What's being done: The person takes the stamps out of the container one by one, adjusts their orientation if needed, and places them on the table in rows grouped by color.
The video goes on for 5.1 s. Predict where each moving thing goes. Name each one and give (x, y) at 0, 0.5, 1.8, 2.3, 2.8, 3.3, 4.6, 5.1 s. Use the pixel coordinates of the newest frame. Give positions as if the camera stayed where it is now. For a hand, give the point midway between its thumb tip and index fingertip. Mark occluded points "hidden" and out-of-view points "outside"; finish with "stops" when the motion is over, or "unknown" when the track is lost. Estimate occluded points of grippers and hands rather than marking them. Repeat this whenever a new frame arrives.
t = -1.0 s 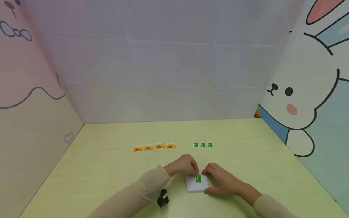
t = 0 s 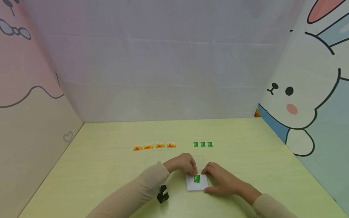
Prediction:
green stamp: (197, 179) (195, 178) (193, 175) (192, 173) (192, 171) (192, 170) (188, 161) (188, 159)
left hand: (194, 175) (193, 175) (190, 171) (190, 170) (189, 169) (189, 167) (186, 158) (185, 156)

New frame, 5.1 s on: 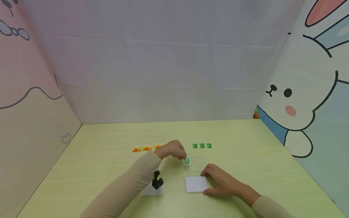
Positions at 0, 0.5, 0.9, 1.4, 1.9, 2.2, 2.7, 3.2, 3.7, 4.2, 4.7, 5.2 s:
green stamp: (187, 160) (187, 159) (187, 158) (187, 157) (186, 156) (186, 156) (186, 156) (186, 154) (186, 151) (187, 148) stops
left hand: (184, 158) (184, 156) (183, 156) (183, 154) (183, 153) (183, 153) (183, 153) (183, 152) (183, 149) (184, 146) stops

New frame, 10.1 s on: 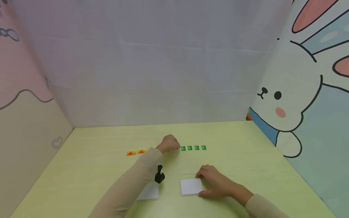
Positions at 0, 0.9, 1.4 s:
left hand: (177, 148) (175, 155) (166, 158)

